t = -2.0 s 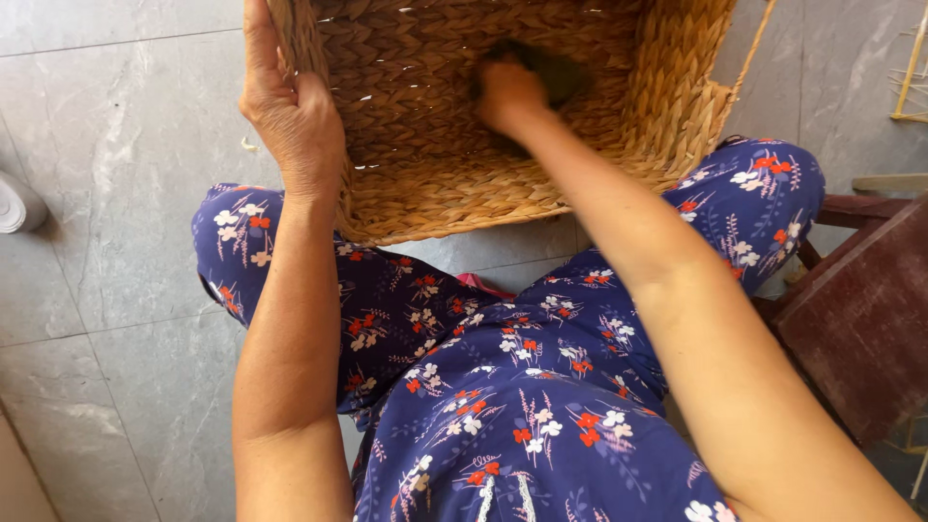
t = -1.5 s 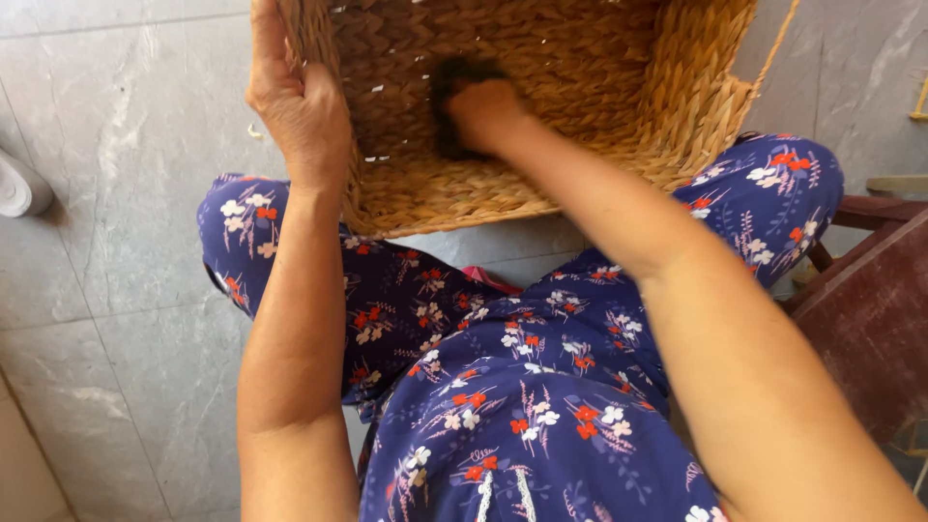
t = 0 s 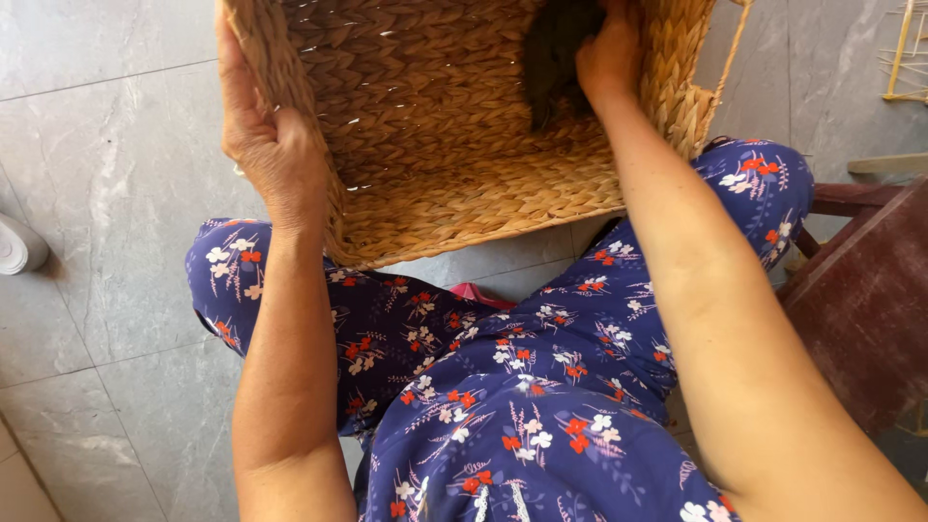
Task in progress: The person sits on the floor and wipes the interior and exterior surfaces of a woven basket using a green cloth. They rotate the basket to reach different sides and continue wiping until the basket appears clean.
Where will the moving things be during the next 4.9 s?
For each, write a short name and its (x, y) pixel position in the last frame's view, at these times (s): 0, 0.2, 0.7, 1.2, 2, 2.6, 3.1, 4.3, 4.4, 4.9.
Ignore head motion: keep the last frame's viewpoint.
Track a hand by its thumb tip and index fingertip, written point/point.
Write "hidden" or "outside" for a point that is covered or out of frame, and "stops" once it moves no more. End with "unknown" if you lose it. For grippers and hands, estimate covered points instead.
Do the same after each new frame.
green cloth: (558, 55) (476, 75) (403, 32) outside (479, 17) (433, 39) (475, 63) (499, 124) (552, 121) (499, 128)
left hand: (281, 115)/(224, 25) (275, 111)/(216, 28) (272, 117)/(215, 30) (281, 110)/(226, 21) (278, 118)/(226, 24) (279, 113)/(221, 26) (273, 107)/(226, 24) (274, 103)/(251, 31) (275, 103)/(248, 28) (266, 100)/(224, 23)
right hand: (589, 29)/outside (489, 35)/outside (430, 31)/outside outside unknown

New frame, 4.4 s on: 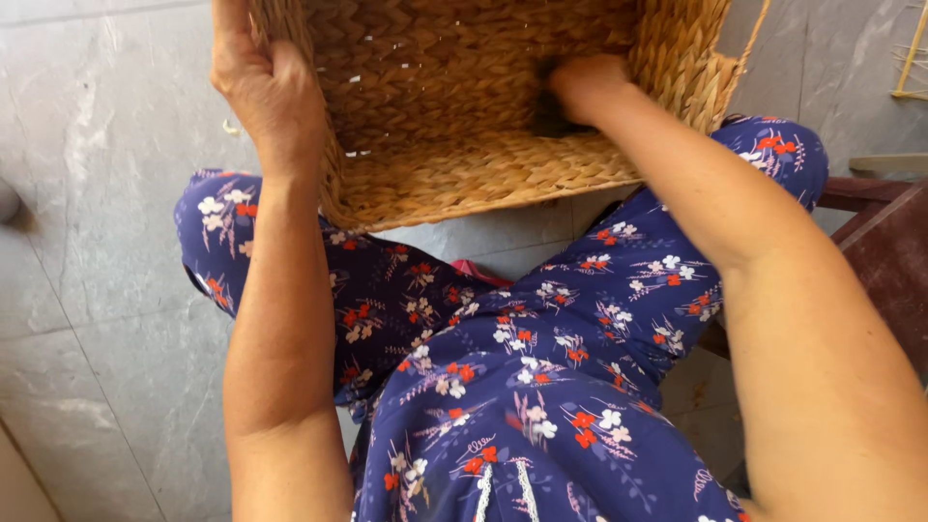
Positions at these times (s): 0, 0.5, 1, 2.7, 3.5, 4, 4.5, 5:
large woven basket with handles: (500, 58) (484, 57) (467, 57) (490, 39) (504, 28) (502, 13) (500, 21) (491, 54)
green cloth: (558, 99) (504, 102) (579, 54) hidden (383, 22) (580, 11) (409, 76) (543, 79)
left hand: (272, 53)/outside (264, 49)/outside (266, 58)/outside (280, 56)/outside (284, 49)/outside (277, 21)/outside (272, 37)/outside (274, 40)/outside
right hand: (575, 103)/(566, 93) (501, 115)/(486, 84) (599, 52)/(603, 13) unknown

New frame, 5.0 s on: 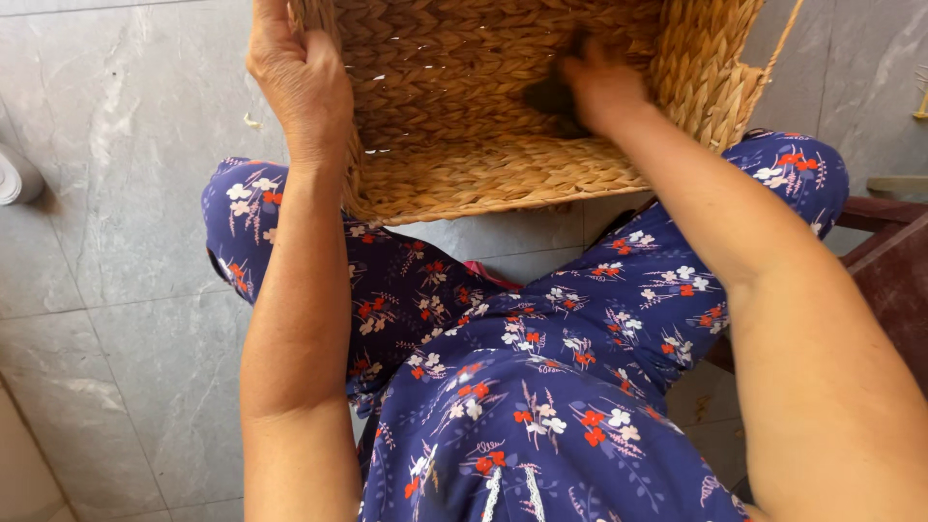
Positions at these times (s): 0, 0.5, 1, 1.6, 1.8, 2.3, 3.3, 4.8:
large woven basket with handles: (515, 61) (536, 23) (506, 19) (452, 3) (448, 4) (461, 3) (527, 14) outside
green cloth: (563, 87) (461, 117) (454, 114) (515, 112) (514, 113) (525, 111) (478, 112) (599, 19)
left hand: (304, 37)/outside (309, 33)/outside (281, 38)/outside (231, 18)/outside (227, 13)/outside (246, 20)/outside (310, 27)/outside outside
right hand: (575, 103)/(561, 70) (464, 132)/(461, 114) (470, 121)/(445, 113) (532, 123)/(530, 107) (528, 124)/(526, 109) (535, 117)/(533, 109) (505, 120)/(480, 92) (592, 1)/outside

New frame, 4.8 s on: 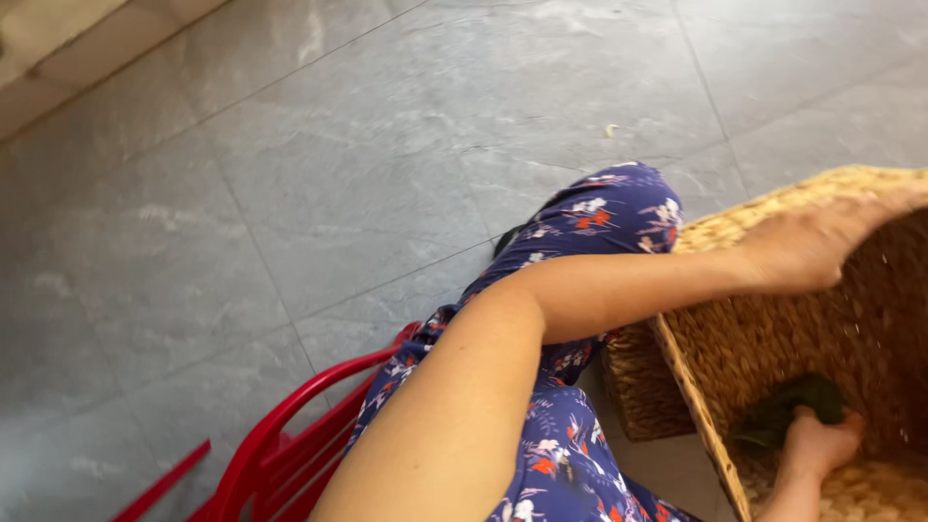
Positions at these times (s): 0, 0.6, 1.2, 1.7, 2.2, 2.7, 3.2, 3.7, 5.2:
large woven basket with handles: (819, 362) (832, 337) (834, 350) (870, 393) (850, 408) (813, 394) (799, 394) (774, 386) (771, 363)
green cloth: (790, 409) (770, 316) (791, 350) (822, 394) (822, 280) (850, 405) (774, 278) hidden outside
left hand: (823, 244)/outside (850, 231)/outside (822, 244)/outside (781, 238)/(869, 203) (761, 233)/(873, 191) (754, 219)/(866, 192) (732, 218)/(838, 183) (728, 209)/(810, 189) (720, 194)/(737, 178)
right hand: (804, 399)/(837, 391) (784, 311)/(814, 283) (790, 336)/(840, 319) (835, 409)/(873, 392) (788, 294)/(832, 262) (836, 412)/(882, 402) (774, 307)/(782, 277) unknown

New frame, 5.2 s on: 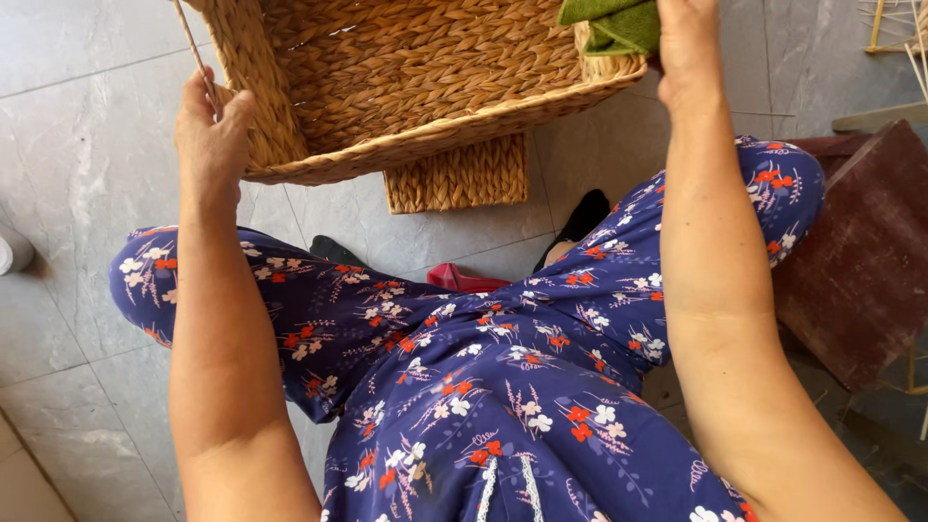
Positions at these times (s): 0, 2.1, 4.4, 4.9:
large woven basket with handles: (428, 65) (436, 89) (379, 109) (373, 115)
green cloth: (616, 25) hidden hidden (701, 92)
left hand: (237, 99)/(225, 75) outside (123, 58)/(156, 60) (127, 66)/(158, 66)

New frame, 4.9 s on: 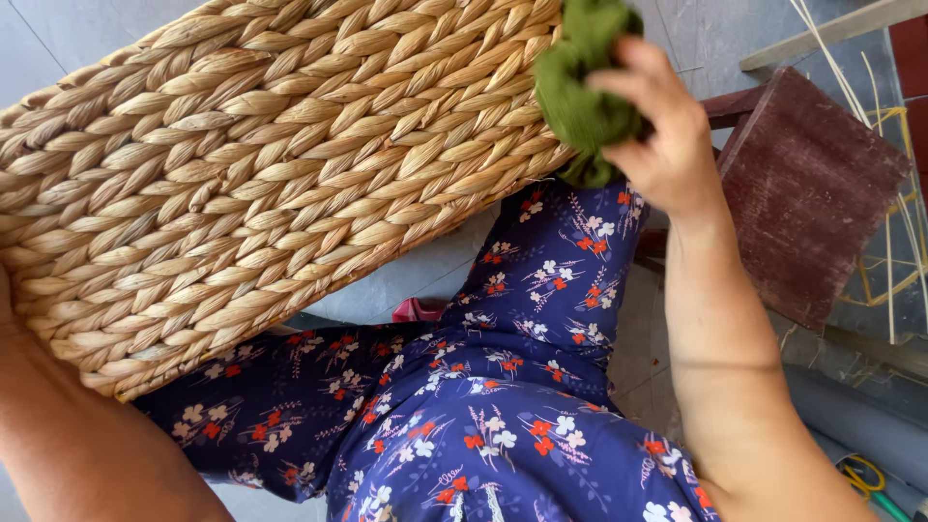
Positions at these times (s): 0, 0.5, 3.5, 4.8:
large woven basket with handles: (283, 174) (296, 178) hidden outside
green cloth: (587, 90) (546, 27) (595, 68) outside
right hand: (599, 138)/(599, 90) (588, 35)/outside (595, 75)/(597, 43) outside

